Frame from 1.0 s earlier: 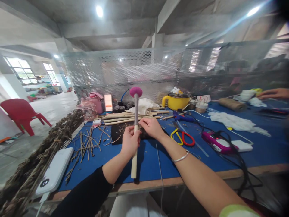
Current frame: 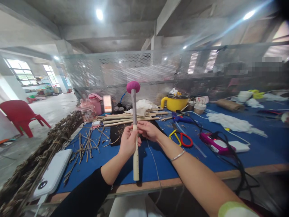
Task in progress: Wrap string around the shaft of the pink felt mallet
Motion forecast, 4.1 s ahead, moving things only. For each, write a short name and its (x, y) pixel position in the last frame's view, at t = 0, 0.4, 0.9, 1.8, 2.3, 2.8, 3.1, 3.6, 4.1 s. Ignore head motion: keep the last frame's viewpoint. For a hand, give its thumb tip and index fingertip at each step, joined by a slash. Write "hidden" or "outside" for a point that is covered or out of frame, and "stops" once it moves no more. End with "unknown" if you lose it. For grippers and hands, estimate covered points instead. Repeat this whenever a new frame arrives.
pink felt mallet with wooden shaft: (135, 127) (136, 125) (137, 125) (135, 127) (134, 128) (131, 134) (133, 162) (132, 166) (137, 167)
thin gray string: (154, 163) (155, 161) (155, 162) (152, 161) (152, 160) (151, 161) (174, 154) (174, 156) (176, 156)
left hand: (138, 128)/(136, 128) (141, 130)/(137, 126) (141, 131)/(136, 129) (136, 133)/(134, 124) (137, 132)/(135, 126) (137, 138)/(132, 130) (132, 161)/(132, 153) (137, 178)/(131, 167) (143, 178)/(138, 170)
right hand: (137, 124)/(134, 127) (137, 124)/(136, 125) (135, 126)/(136, 127) (135, 125)/(134, 129) (134, 125)/(135, 129) (131, 132)/(130, 135) (133, 158)/(131, 161) (133, 166)/(131, 164) (134, 165)/(135, 167)

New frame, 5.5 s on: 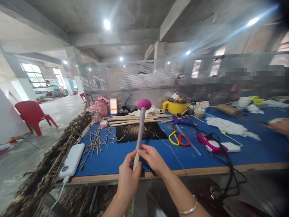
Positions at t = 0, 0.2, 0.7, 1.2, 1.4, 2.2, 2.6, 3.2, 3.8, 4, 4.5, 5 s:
left hand: (141, 161)/(138, 152) (139, 162)/(137, 152) (140, 162)/(137, 151) (138, 162)/(135, 150) (139, 162)/(136, 150) (139, 161)/(136, 150) (139, 162)/(136, 150) (139, 161)/(134, 149) (142, 160)/(139, 153) (142, 156)/(139, 154) (144, 159)/(141, 153) (139, 155)/(140, 155)

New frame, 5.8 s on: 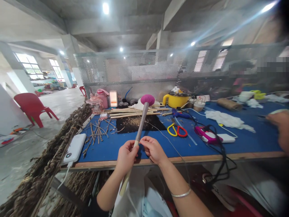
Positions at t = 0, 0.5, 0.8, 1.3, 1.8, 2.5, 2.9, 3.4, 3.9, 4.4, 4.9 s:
left hand: (140, 145)/(139, 144) (138, 144)/(139, 144) (143, 147)/(139, 145) (142, 147)/(138, 148) (141, 146)/(138, 147) (141, 150)/(137, 147) (143, 146)/(143, 149) (140, 148)/(139, 147) (138, 149)/(136, 145) (139, 145)/(141, 148) (142, 150)/(140, 147)
right hand: (141, 140)/(143, 143) (138, 139)/(137, 141) (137, 140)/(138, 141) (136, 141)/(139, 142) (138, 140)/(140, 141) (137, 140)/(138, 141) (140, 139)/(140, 141) (137, 139)/(138, 140) (136, 139)/(139, 141) (138, 139)/(140, 142) (139, 140)/(138, 139)

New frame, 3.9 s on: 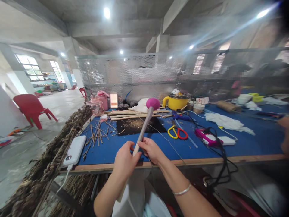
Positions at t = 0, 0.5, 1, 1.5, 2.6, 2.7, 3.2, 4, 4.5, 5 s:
left hand: (139, 151)/(136, 147) (140, 147)/(141, 151) (142, 152)/(140, 150) (142, 153)/(138, 150) (140, 150)/(141, 155) (140, 150)/(140, 152) (138, 151)/(138, 142) (137, 150)/(134, 141) (138, 150)/(135, 141) (140, 150)/(143, 146)

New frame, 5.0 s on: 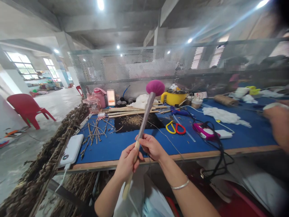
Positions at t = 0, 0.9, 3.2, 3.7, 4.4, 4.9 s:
pink felt mallet with wooden shaft: (138, 142) (136, 142) (133, 135) (134, 137) (135, 137) (132, 136)
left hand: (138, 146)/(141, 143) (140, 149)/(135, 142) (136, 138)/(136, 135) (137, 139)/(135, 133) (138, 141)/(135, 133) (134, 141)/(131, 133)

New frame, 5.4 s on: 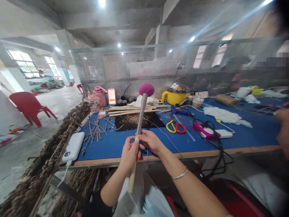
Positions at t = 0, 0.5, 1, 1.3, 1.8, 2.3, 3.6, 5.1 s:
pink felt mallet with wooden shaft: (137, 139) (137, 138) (137, 138) (138, 133) (139, 119) (138, 121) (138, 123) (141, 125)
thin gray string: (168, 137) (166, 136) (167, 137) (151, 152) (152, 140) (151, 138) (150, 139) (155, 143)
left hand: (138, 139)/(137, 138) (140, 139)/(138, 140) (140, 143)/(137, 144) (141, 136)/(139, 138) (143, 123)/(138, 127) (142, 122)/(138, 126) (143, 124)/(140, 129) (146, 126)/(142, 131)
right hand: (137, 135)/(136, 135) (138, 136)/(137, 137) (135, 133)/(138, 136) (136, 128)/(139, 130) (138, 117)/(142, 119) (138, 119)/(139, 122) (137, 121)/(139, 124) (140, 121)/(142, 125)

